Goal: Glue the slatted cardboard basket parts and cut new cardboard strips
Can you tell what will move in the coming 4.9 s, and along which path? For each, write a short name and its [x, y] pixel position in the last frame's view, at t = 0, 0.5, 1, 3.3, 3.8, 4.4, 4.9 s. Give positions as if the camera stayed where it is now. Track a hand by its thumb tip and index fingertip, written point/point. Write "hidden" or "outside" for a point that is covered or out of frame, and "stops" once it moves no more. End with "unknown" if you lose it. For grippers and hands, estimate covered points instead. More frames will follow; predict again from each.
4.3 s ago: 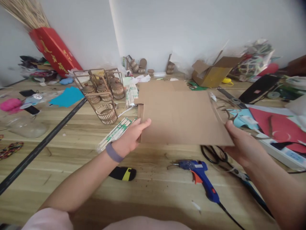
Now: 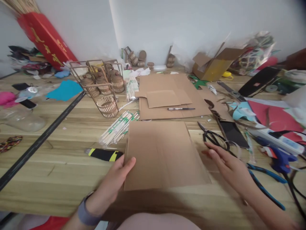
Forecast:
rectangular cardboard sheet: [163, 153] [166, 145] stops
black and clear pen: [181, 109] [181, 109] [181, 109] [191, 113] [202, 93] [204, 81] [189, 116]
large cardboard sheet: [175, 97] [175, 97] [175, 97] [170, 93] [171, 83] [170, 78] [167, 93]
medium cardboard sheet: [162, 93] [162, 93] [162, 93] [160, 90] [161, 81] [161, 76] [157, 93]
small cardboard piece with tab: [162, 98] [162, 98] [162, 98] [161, 97] [163, 84] [161, 76] [163, 83]
left hand: [137, 155]/[139, 152] [138, 166]/[138, 151] [162, 185]/[163, 160] [155, 161]/[161, 155] [156, 162]/[160, 155] [155, 162]/[160, 156] [153, 164]/[160, 157]
right hand: [208, 152]/[201, 144] [202, 146]/[200, 147] [193, 113]/[190, 115] [197, 112]/[185, 111] [207, 93]/[196, 91] [206, 87]/[198, 83] [184, 118]/[181, 116]

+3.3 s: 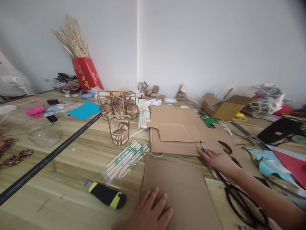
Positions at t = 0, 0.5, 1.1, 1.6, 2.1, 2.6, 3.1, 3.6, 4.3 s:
black and clear pen: [208, 160] [220, 141] [221, 130] [207, 165] [197, 226] [199, 223] [195, 215] [182, 206] [186, 213]
large cardboard sheet: [183, 131] [184, 121] [183, 117] [180, 132] [182, 134] stops
medium cardboard sheet: [172, 126] [174, 118] [174, 113] [170, 129] stops
small cardboard piece with tab: [173, 132] [176, 120] [174, 112] [175, 118] stops
left hand: [163, 218]/[170, 209] [164, 220]/[170, 209] [162, 219]/[169, 211] [160, 220]/[169, 211] outside/[173, 211] outside/[172, 213] outside/[172, 213] outside/[173, 212] [165, 221]/[176, 213]
right hand: [213, 156]/[198, 150] [223, 137]/[210, 132] [221, 131]/[211, 124] [198, 160]/[194, 157] [187, 216]/[180, 208] [188, 211]/[177, 201] [190, 215]/[177, 188] [188, 212]/[174, 194] [180, 209]/[182, 216]

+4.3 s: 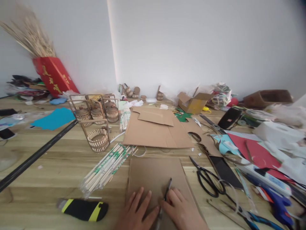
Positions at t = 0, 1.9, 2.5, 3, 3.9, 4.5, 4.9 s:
black and clear pen: [164, 202] [173, 115] [198, 197] [194, 200] [201, 195] [205, 198] [202, 195]
small cardboard piece with tab: [155, 117] [143, 136] stops
clear plastic ruler: hidden [169, 128] [157, 197] [164, 202] [163, 200] [165, 201] [162, 197]
right hand: [162, 200]/[164, 206] [166, 120]/[167, 117] [191, 213]/[187, 210] [190, 214]/[184, 209] [195, 204]/[188, 198] [199, 210]/[191, 201] [195, 208]/[188, 199]

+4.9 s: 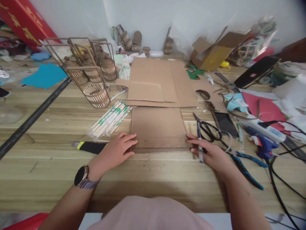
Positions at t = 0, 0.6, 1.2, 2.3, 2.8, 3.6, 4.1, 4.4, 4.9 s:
left hand: [132, 150]/[138, 142] [134, 149]/[136, 141] [132, 145]/[137, 142] [133, 146]/[138, 144] [133, 148]/[138, 145] [126, 146]/[137, 145] stops

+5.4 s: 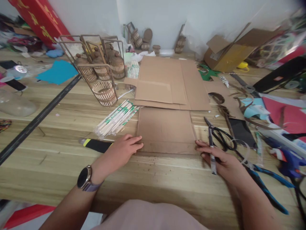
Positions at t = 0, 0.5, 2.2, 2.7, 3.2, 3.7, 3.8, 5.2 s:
black and clear pen: [212, 150] [212, 151] [212, 150] [212, 151] [213, 150] [242, 156] [237, 158] [203, 155]
clear plastic ruler: [170, 148] [170, 148] [175, 149] stops
left hand: [133, 147]/[143, 146] [132, 147]/[143, 146] [161, 146]/[180, 149] [164, 145]/[180, 149] [167, 145]/[180, 149] [164, 140]/[180, 149] [165, 140]/[180, 149] [165, 142]/[180, 149]
right hand: [202, 156]/[195, 151] [202, 156]/[195, 151] [201, 156]/[195, 150] [200, 156]/[195, 150] [200, 156]/[195, 150] [216, 162]/[206, 149] [214, 163]/[205, 150] [196, 153]/[193, 156]

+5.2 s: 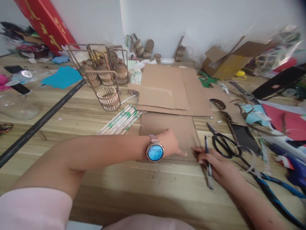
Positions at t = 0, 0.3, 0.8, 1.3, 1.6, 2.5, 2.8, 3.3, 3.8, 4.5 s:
black and clear pen: [208, 162] [217, 167] [208, 182] [204, 179] [203, 179] [218, 173] [253, 177] [243, 184] [183, 176] [199, 173]
right hand: [201, 160]/[197, 163] [205, 161]/[198, 155] [180, 167]/[181, 170] [179, 164]/[179, 169] [178, 165]/[178, 169] [198, 164]/[197, 168] [221, 165]/[222, 169] [206, 166]/[206, 168] [160, 164]/[160, 168] [176, 163]/[176, 167]

